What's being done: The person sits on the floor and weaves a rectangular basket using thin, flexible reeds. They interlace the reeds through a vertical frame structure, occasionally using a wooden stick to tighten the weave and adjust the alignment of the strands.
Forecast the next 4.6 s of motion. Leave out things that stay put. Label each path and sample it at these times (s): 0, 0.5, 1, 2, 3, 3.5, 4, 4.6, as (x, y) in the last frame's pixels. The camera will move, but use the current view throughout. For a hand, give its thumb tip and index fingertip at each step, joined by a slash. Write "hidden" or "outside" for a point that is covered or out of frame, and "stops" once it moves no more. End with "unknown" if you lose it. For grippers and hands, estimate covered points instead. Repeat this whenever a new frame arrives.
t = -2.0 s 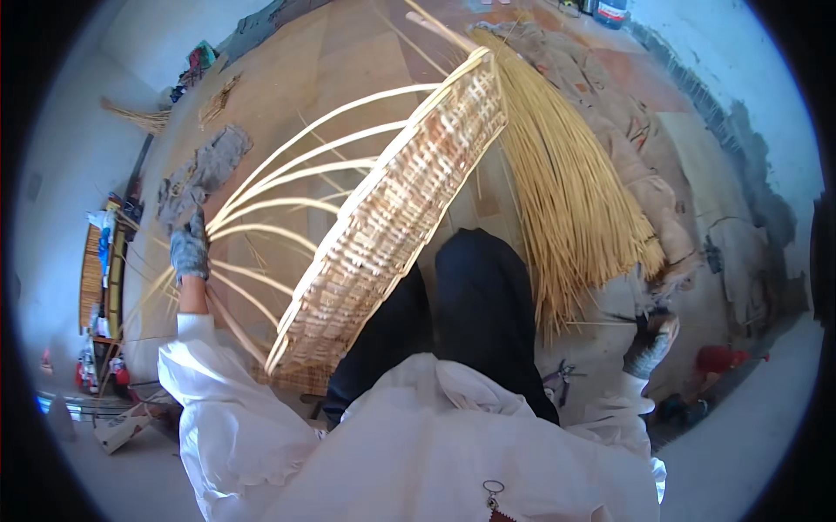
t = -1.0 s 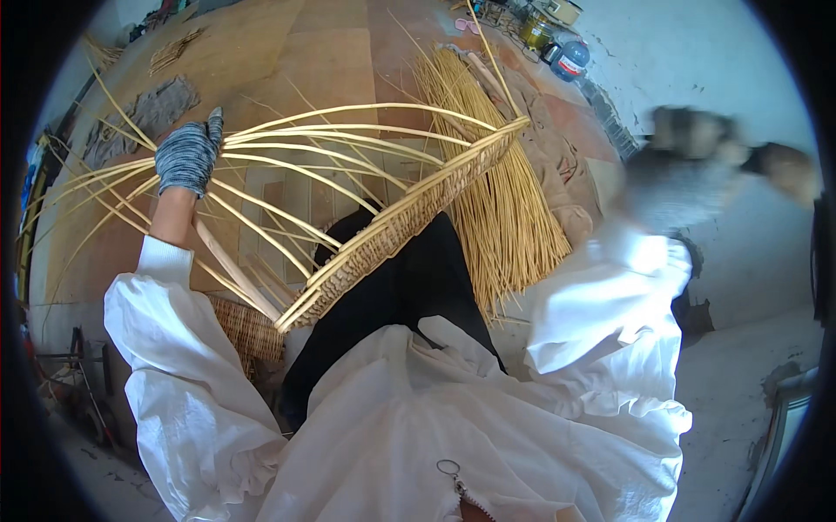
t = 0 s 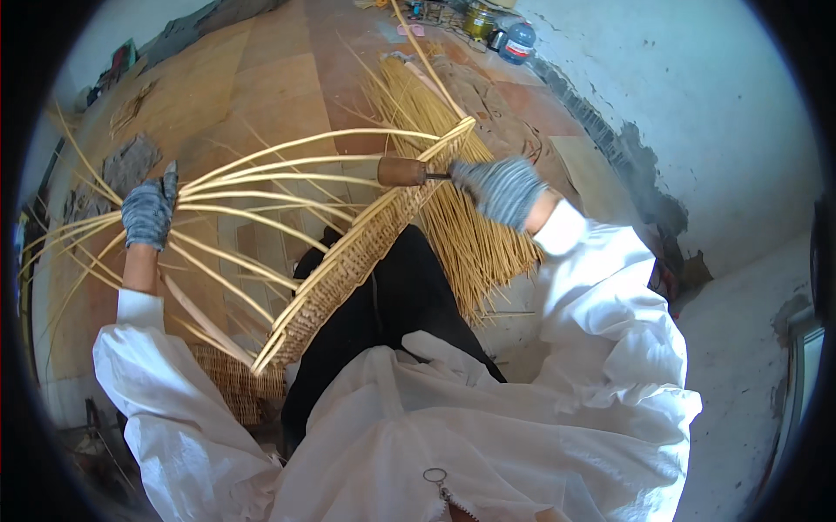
rectangular wicker basket with upright stakes: (355, 248) (360, 243) (352, 241) (358, 222) (361, 165) (158, 158) (171, 193) (202, 137)
metal awl with wooden handle: (431, 174) (487, 98) (481, 93) (516, 237) (512, 220) (508, 117) (522, 124) (445, 204)
left hand: (174, 169)/(160, 188) (168, 172)/(158, 181) (176, 159)/(164, 164) (286, 240)/(281, 202) (294, 229)/(271, 186) (177, 219)/(180, 203) (166, 230)/(175, 225) (228, 208)/(199, 192)
right hand: (501, 140)/(498, 125) (525, 122)/(517, 98) (523, 128)/(522, 110) (524, 249)/(519, 253) (505, 242)/(497, 248) (519, 166)/(506, 161) (464, 144)/(460, 150) (420, 259)/(426, 255)

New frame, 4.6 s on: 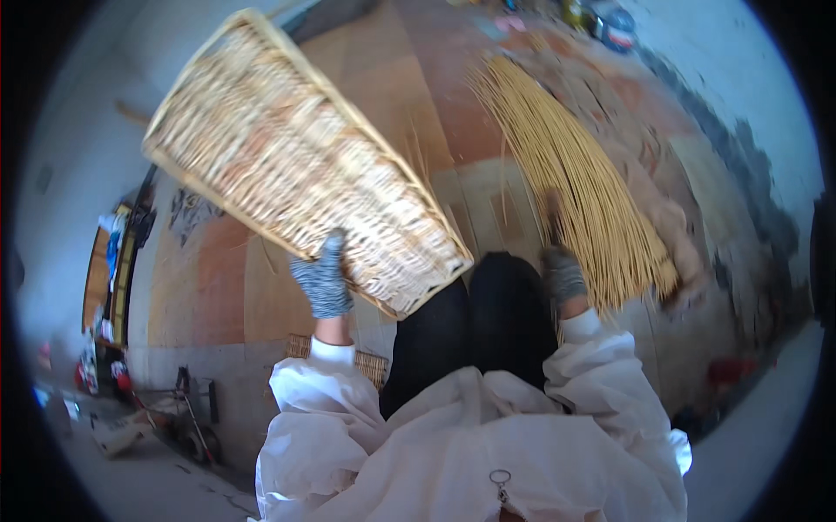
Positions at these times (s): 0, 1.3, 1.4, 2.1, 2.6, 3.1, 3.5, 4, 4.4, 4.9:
rectangular wicker basket with upright stakes: (307, 176) (448, 242) (451, 229) (480, 236) (485, 246) (440, 303) (450, 321) (468, 315) (478, 310) (475, 311)
metal awl with wooden handle: (554, 222) hidden hidden (606, 254) stops
left hand: (337, 236)/(310, 221) (368, 250)/(330, 216) (282, 248)/(268, 237) (355, 258)/(359, 252) (286, 303)/(314, 281) (326, 352)/(314, 334) (398, 370)/(405, 349) (399, 332)/(403, 322) (391, 319)/(402, 312) (547, 327)/(545, 290)
right hand: (529, 278)/(535, 274) (584, 197)/(578, 198) (574, 193)/(573, 199) (615, 196)/(605, 194) (698, 217)/(661, 200) (518, 310)/(516, 276) (536, 311)/(536, 301) (524, 330)/(515, 318) (523, 321)/(510, 303) (620, 259)/(620, 246)

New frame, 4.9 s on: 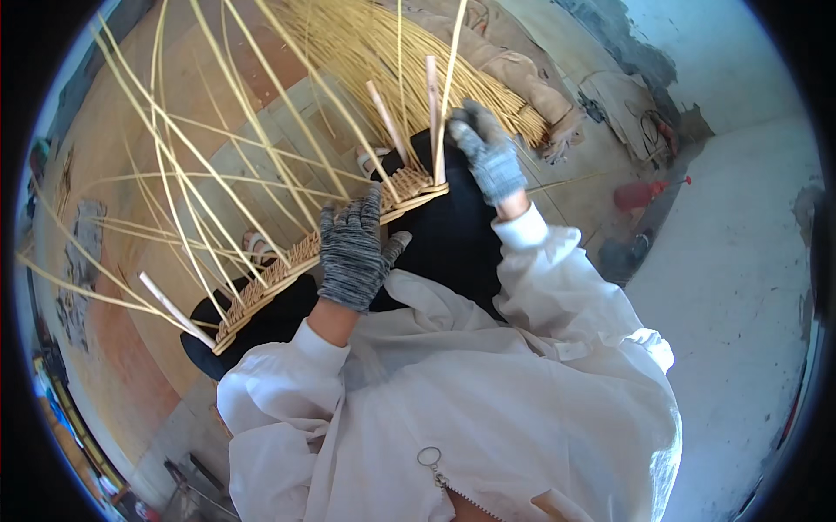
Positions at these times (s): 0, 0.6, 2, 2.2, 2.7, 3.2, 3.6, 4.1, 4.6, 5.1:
rectangular wicker basket with upright stakes: (320, 248) (322, 245) (330, 264) stops
thin yellow reed: hidden hidden (571, 185) (509, 310) (402, 334) (402, 378) (431, 406) (411, 464) (398, 450) (320, 225)
left hand: (397, 235)/(376, 196) (428, 209)/(404, 188) (437, 266)/(443, 258) (342, 276)/(369, 257) (250, 315)/(265, 297) (253, 317)/(271, 304) (236, 321)/(270, 324) (255, 328)/(270, 327) (245, 322)/(263, 323) (249, 326)/(263, 316)
right hand: (456, 127)/(453, 112) (396, 130)/(410, 133) (550, 183)/(539, 179) (409, 302)/(401, 293) (295, 336)/(281, 325) (249, 382)/(242, 364) (268, 392)/(263, 380) (258, 391)/(267, 375) (250, 372)/(263, 363) (243, 261)/(257, 286)

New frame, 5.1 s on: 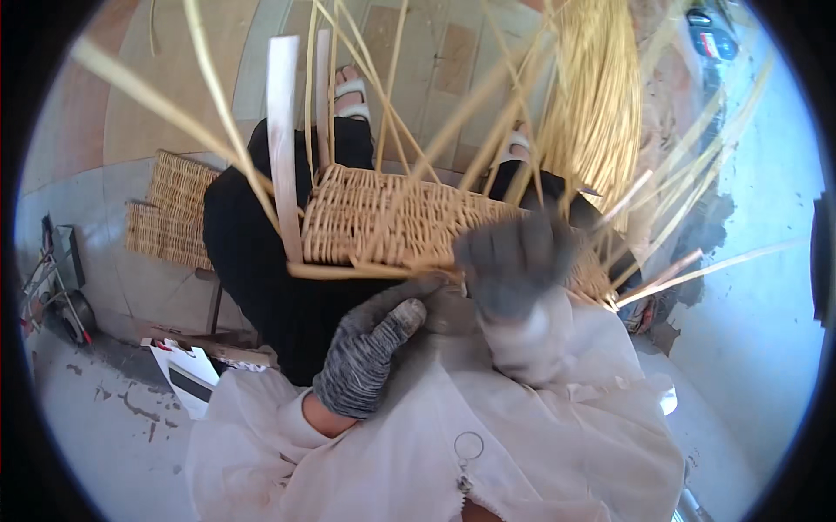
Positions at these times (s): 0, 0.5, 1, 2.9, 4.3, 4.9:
rectangular wicker basket with upright stakes: (438, 228) (488, 229) (469, 225) (438, 222) (485, 220) (475, 232)
thin yellow reed: (555, 248) (621, 282) (556, 34) (577, 228) stops
thin yellow reed: hidden hidden hidden hidden (574, 232) (558, 385)
left hand: (415, 306)/(430, 290) (490, 258)/(494, 219) (468, 251)/(473, 234) (438, 227)/(448, 203) (463, 255)/(464, 223) (549, 377)/(545, 341)
right hand: (563, 299)/(514, 307) (613, 293)/(611, 281) (577, 183)/(623, 101) (521, 242)/(524, 238) (585, 283)/(589, 279) (553, 373)/(559, 353)

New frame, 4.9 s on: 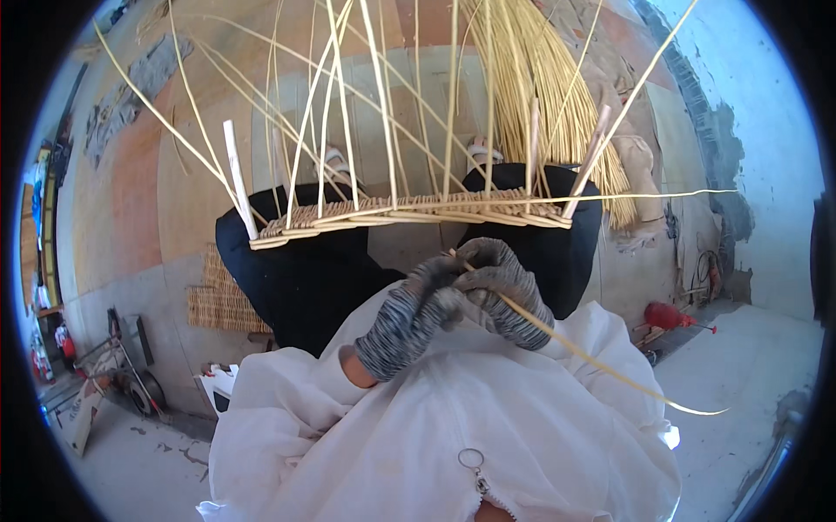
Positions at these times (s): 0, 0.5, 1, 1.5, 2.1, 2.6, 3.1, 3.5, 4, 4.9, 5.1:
rectangular wicker basket with upright stakes: (408, 211) (408, 211) (408, 211) (384, 236) (403, 227) (406, 224) (412, 227) (424, 228) (434, 221) (432, 230) (422, 232)
thin yellow reed: (575, 198) (575, 198) (575, 198) (575, 198) (435, 75) (564, 169) (637, 214) stops
thin yellow reed: (568, 346) (547, 330) (552, 334) (575, 242) (667, 229) (669, 250) stops
left hand: (459, 290)/(465, 269) (373, 229)/(396, 233) (370, 241)/(374, 236) (403, 220)/(390, 210) (409, 234)/(393, 219) (399, 220)/(379, 193) (411, 165)/(396, 169) (412, 176)/(402, 150) (396, 241)/(399, 214) (407, 222)/(386, 196) (397, 230)/(377, 203)
right hand: (469, 287)/(464, 264) (436, 293)/(432, 271) (417, 287)/(410, 269) (502, 223)/(492, 210) (358, 125)/(353, 81) (441, 248)/(455, 195) (438, 243)/(447, 214) (480, 235)/(486, 230) (470, 261)/(473, 238) (593, 179)/(591, 180) (596, 180)/(595, 181)

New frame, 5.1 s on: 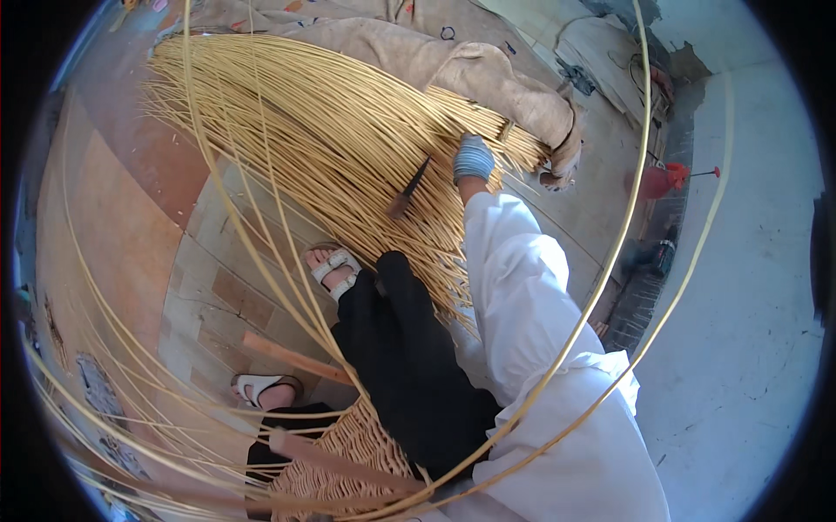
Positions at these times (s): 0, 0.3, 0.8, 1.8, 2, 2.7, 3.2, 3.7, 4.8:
rectangular wicker basket with upright stakes: (346, 470) (337, 472) outside (317, 511) (324, 501) (330, 497) (323, 484) (334, 492) (331, 489)
thin yellow reed: (607, 274) (607, 274) (607, 274) (607, 274) (607, 274) (500, 287) (165, 449) (296, 421) (513, 494)
thin yellow reed: hidden (462, 187) (573, 507) outside outside (529, 505) stops
left hand: (330, 499)/(302, 488) (342, 511)/(317, 501) outside outside/(293, 509) (335, 519)/(306, 509) (355, 504)/(332, 491) (335, 472)/(311, 462) (334, 473)/(311, 468) (323, 479)/(321, 467)
right hand: (461, 146)/(461, 145) (509, 222)/(509, 212) outside/(477, 520) outside outside (376, 510)/(367, 502) (206, 517)/(156, 499) (377, 493)/(343, 487) outside/(390, 516)

